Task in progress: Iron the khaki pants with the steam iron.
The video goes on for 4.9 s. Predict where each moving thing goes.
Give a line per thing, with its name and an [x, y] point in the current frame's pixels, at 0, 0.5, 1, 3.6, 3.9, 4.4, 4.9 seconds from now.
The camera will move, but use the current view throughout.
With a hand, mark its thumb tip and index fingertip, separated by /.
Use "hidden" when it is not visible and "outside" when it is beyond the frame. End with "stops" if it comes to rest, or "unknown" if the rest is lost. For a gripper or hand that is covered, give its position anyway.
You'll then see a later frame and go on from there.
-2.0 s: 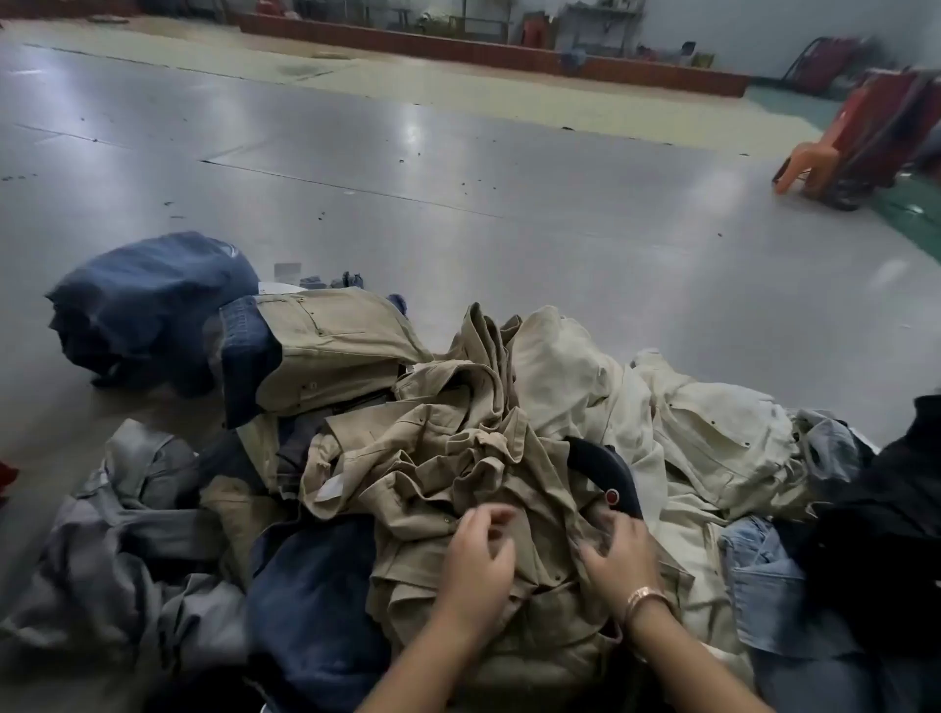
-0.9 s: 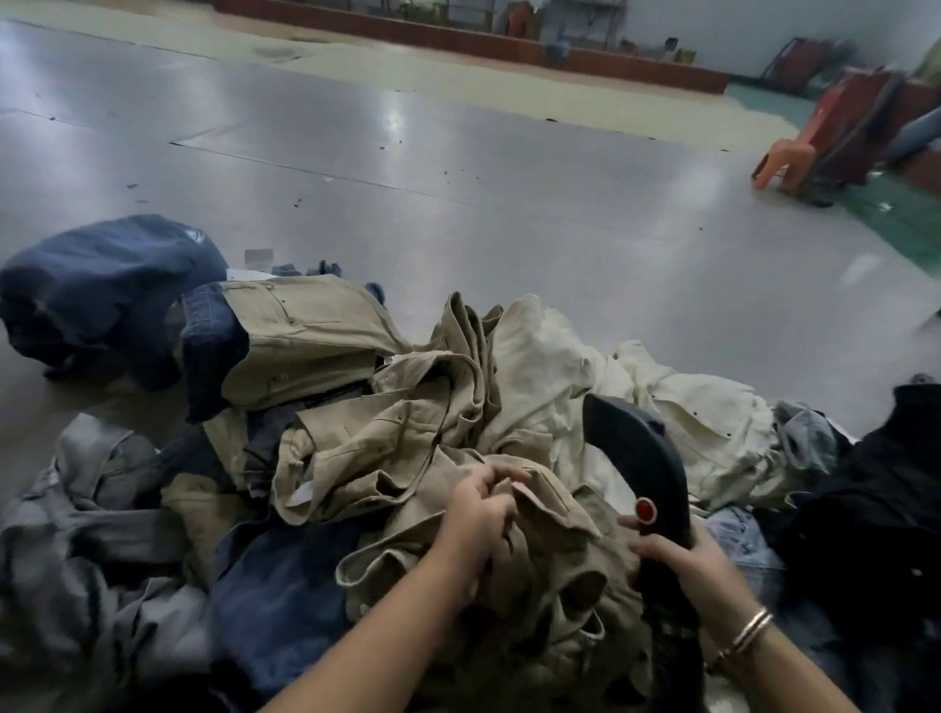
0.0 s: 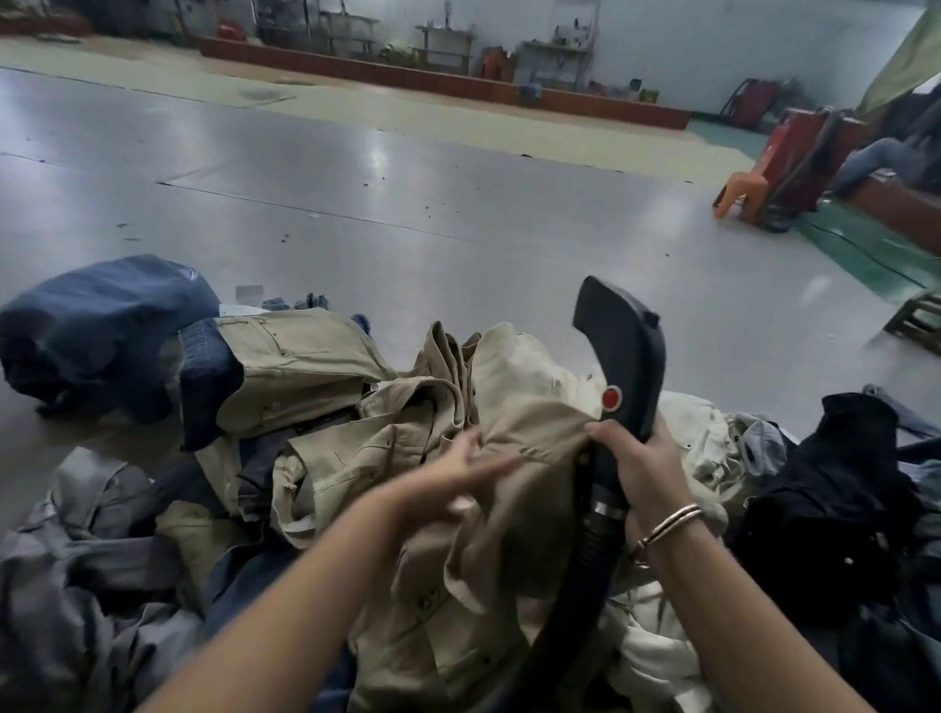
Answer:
khaki pants: [515, 492] [458, 525] [460, 509] [504, 517] [504, 498] [522, 540] [521, 448]
black steam iron with hose: [625, 360] [607, 462] [602, 478] hidden hidden hidden [589, 476]
left hand: [541, 466]/[513, 452] [396, 522]/[369, 495] [462, 479]/[468, 482] [450, 469]/[476, 457] [449, 423]/[483, 432] [453, 453]/[441, 425] [433, 421]/[429, 438]
right hand: [583, 424]/[604, 409] [580, 504]/[596, 504] [574, 517]/[594, 528] [601, 480]/[594, 466] [616, 447]/[599, 436] [569, 433]/[552, 451] [681, 411]/[648, 395]

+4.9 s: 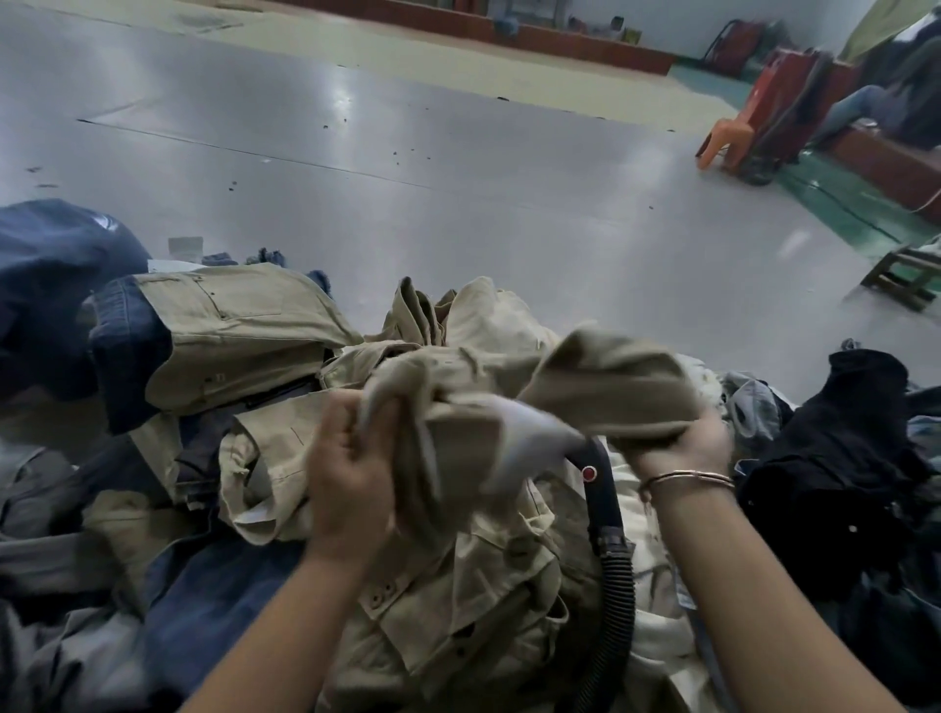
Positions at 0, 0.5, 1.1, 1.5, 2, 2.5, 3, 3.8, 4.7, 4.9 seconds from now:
khaki pants: [507, 426] [479, 506] [519, 504] [515, 508] [505, 481] [505, 454] [493, 490] [476, 521] stops
black steam iron with hose: [595, 468] [595, 468] [595, 468] [595, 468] [595, 468] [595, 468] [595, 468] [595, 468] [577, 450] [633, 428]
left hand: [396, 398]/[391, 420] [440, 527]/[422, 480] [441, 454]/[471, 438] [459, 454]/[483, 392] [476, 371]/[469, 357] [416, 370]/[457, 372] [443, 426]/[457, 418] [405, 424]/[443, 429] [458, 430]/[491, 435] [461, 448]/[470, 446]
right hand: [693, 376]/[656, 358] [501, 501]/[526, 471] [644, 403]/[623, 397] [508, 459]/[474, 493] [572, 392]/[537, 380] [577, 376]/[551, 376] [581, 358]/[579, 366] [602, 436]/[612, 426] [585, 468]/[590, 496] [622, 458]/[627, 473]

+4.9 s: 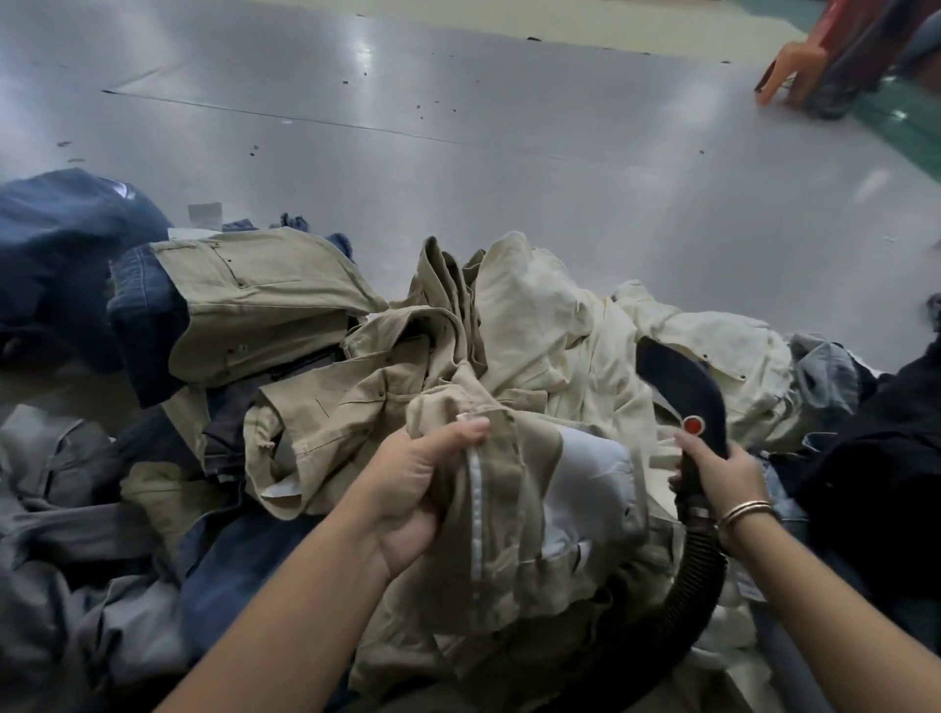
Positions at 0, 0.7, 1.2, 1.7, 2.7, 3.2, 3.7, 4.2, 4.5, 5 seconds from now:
khaki pants: [515, 507] [531, 517] [493, 552] [520, 560] [508, 578] [532, 567] [538, 561] [542, 543] [538, 578] [486, 529]
black steam iron with hose: [691, 400] hidden hidden hidden hidden hidden hidden hidden hidden [864, 613]
left hand: [491, 426]/[502, 422] [437, 399]/[514, 417] [429, 413]/[516, 430] [455, 443]/[535, 456] [457, 419]/[559, 442] [478, 423]/[572, 440] [468, 415]/[560, 430] [467, 410]/[559, 426] [471, 419]/[560, 429] [421, 518]/[386, 554]
right hand: [673, 433]/[679, 449] [768, 492]/[770, 469] [594, 641]/[629, 597] [636, 520]/[665, 505] [668, 639]/[690, 583] [672, 552]/[693, 519] [683, 535]/[702, 509] [670, 506]/[704, 501] [650, 575]/[685, 557] [676, 542]/[696, 543]

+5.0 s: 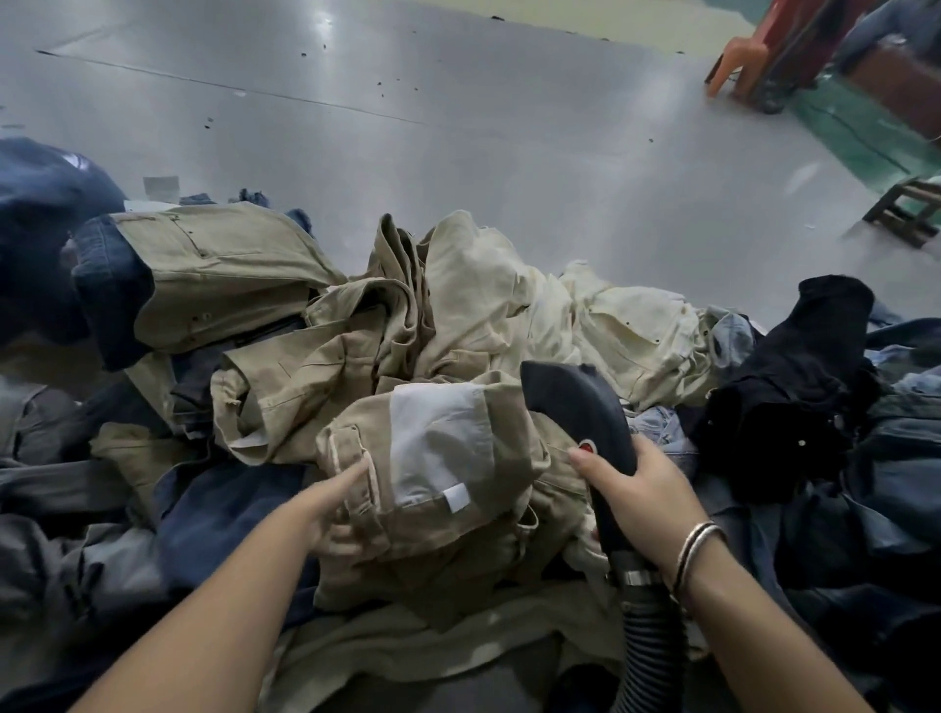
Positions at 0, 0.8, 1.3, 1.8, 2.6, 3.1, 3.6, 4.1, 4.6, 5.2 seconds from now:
khaki pants: [434, 468] [464, 361] [399, 428] [463, 390] [418, 473] [426, 364] [415, 473] [442, 463] [474, 444] [510, 436]
black steam iron with hose: [588, 415] [695, 357] [637, 382] [717, 341] [602, 397] [666, 339] [583, 392] [580, 377] [573, 344] [665, 306]
left hand: [375, 457]/[346, 493] [445, 317]/[478, 295] [438, 414]/[402, 388] [406, 319]/[451, 339] [359, 396]/[365, 396] [398, 281]/[430, 256] [425, 462]/[442, 460] [435, 378]/[457, 374] [505, 370]/[523, 367] [539, 377]/[613, 416]
right hand: [562, 446]/[583, 452] [660, 403]/[675, 409] [609, 429]/[625, 430] [690, 403]/[687, 405] [578, 439]/[596, 434] [642, 402]/[648, 401] [565, 438]/[587, 432] [551, 440]/[572, 421] [539, 411]/[558, 385] [614, 379]/[641, 354]

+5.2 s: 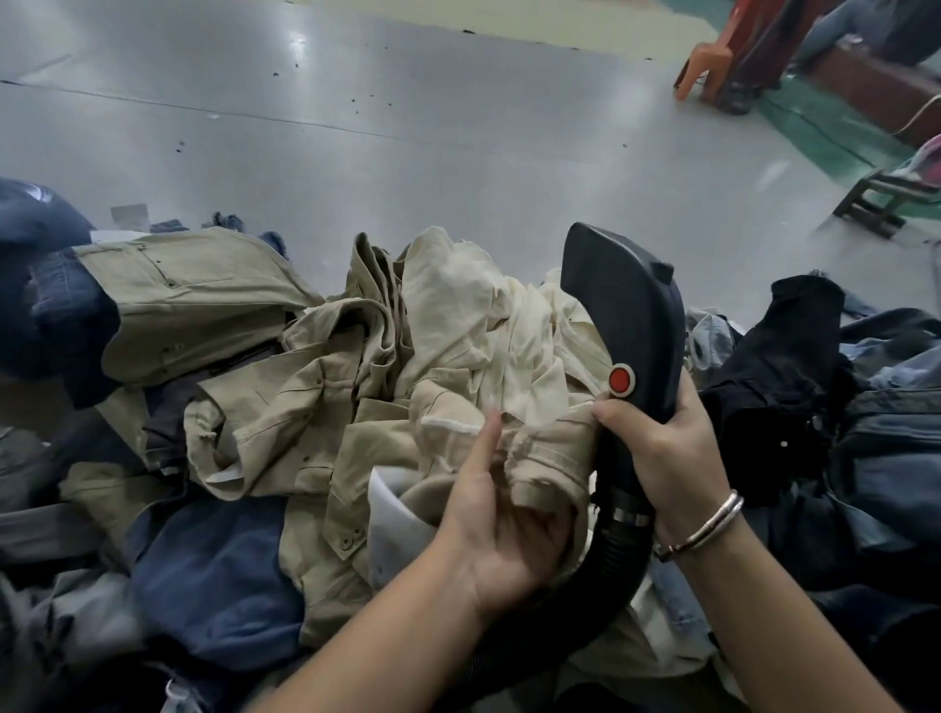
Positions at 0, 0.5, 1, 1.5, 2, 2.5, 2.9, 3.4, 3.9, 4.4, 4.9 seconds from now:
khaki pants: [485, 463] [508, 481] [468, 474] [484, 470] [493, 464] [506, 484] [513, 491] [475, 453] [443, 443] [420, 426] [423, 430]
black steam iron with hose: [632, 323] [621, 343] [577, 428] [601, 384] [614, 377] [595, 357] [602, 343] [587, 373] [605, 408] [590, 420] [653, 377]
left hand: [512, 401]/[588, 437] [523, 460]/[536, 414] [462, 414]/[467, 358] [478, 439]/[484, 371] [468, 427]/[495, 376] [517, 417]/[543, 417] [487, 391]/[563, 433] [472, 418]/[463, 408] [457, 401]/[476, 395] [406, 366]/[395, 378] [428, 365]/[484, 354]
right hand: [587, 398]/[612, 373] [586, 411]/[612, 390] [574, 533]/[578, 488] [581, 454]/[601, 443] [588, 442]/[606, 433] [555, 436]/[581, 418] [558, 437]/[586, 410] [550, 466]/[583, 438] [599, 503]/[604, 464] [601, 526]/[585, 468] [617, 470]/[640, 444]

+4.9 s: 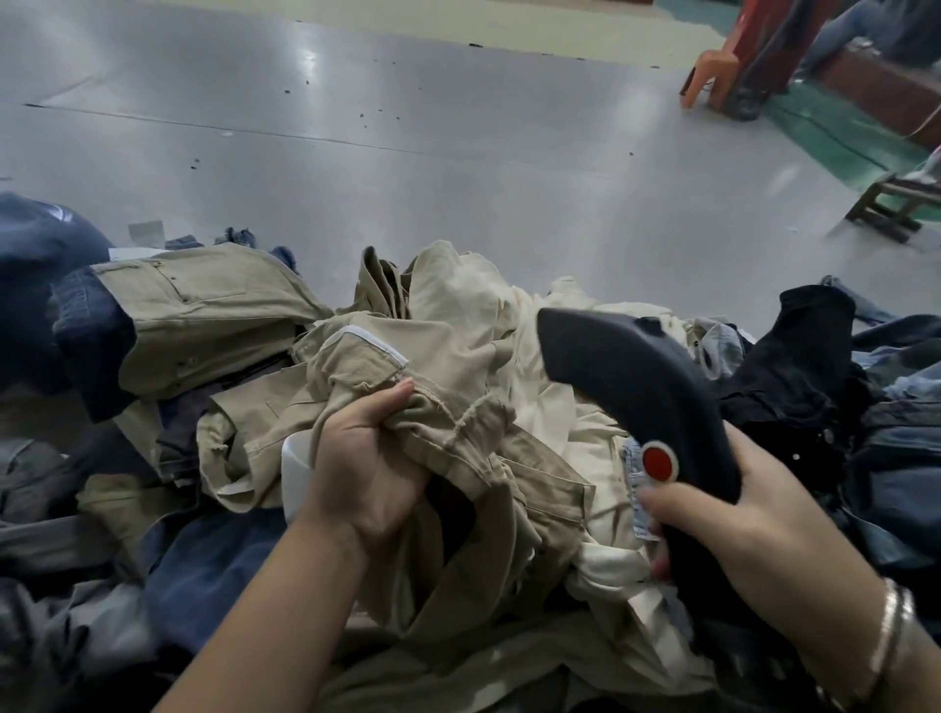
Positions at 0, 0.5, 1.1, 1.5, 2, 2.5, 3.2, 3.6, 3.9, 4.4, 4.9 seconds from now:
khaki pants: [426, 448] [460, 396] [481, 502] [498, 503] [508, 506] [496, 526] [499, 522] [519, 523] [525, 524] [477, 384] [440, 451]
black steam iron with hose: [654, 397] [696, 356] [615, 437] [606, 426] [585, 418] [562, 443] [560, 454] [613, 419] [617, 419] [703, 371] [606, 424]
left hand: [431, 383]/[487, 372] [471, 314]/[510, 301] [423, 492]/[415, 466] [481, 465]/[454, 461] [492, 483]/[510, 416] [497, 490]/[495, 397] [496, 471]/[498, 386] [485, 440]/[517, 461] [500, 485]/[527, 444] [521, 353]/[561, 277] [381, 440]/[327, 409]
right hand: [618, 490]/[641, 465] [640, 432]/[667, 423] [597, 503]/[610, 481] [589, 490]/[601, 469] [570, 494]/[581, 465] [551, 521]/[565, 493] [552, 535]/[566, 501] [593, 483]/[610, 463] [598, 495]/[610, 465] [659, 444]/[685, 434] [584, 487]/[600, 465]

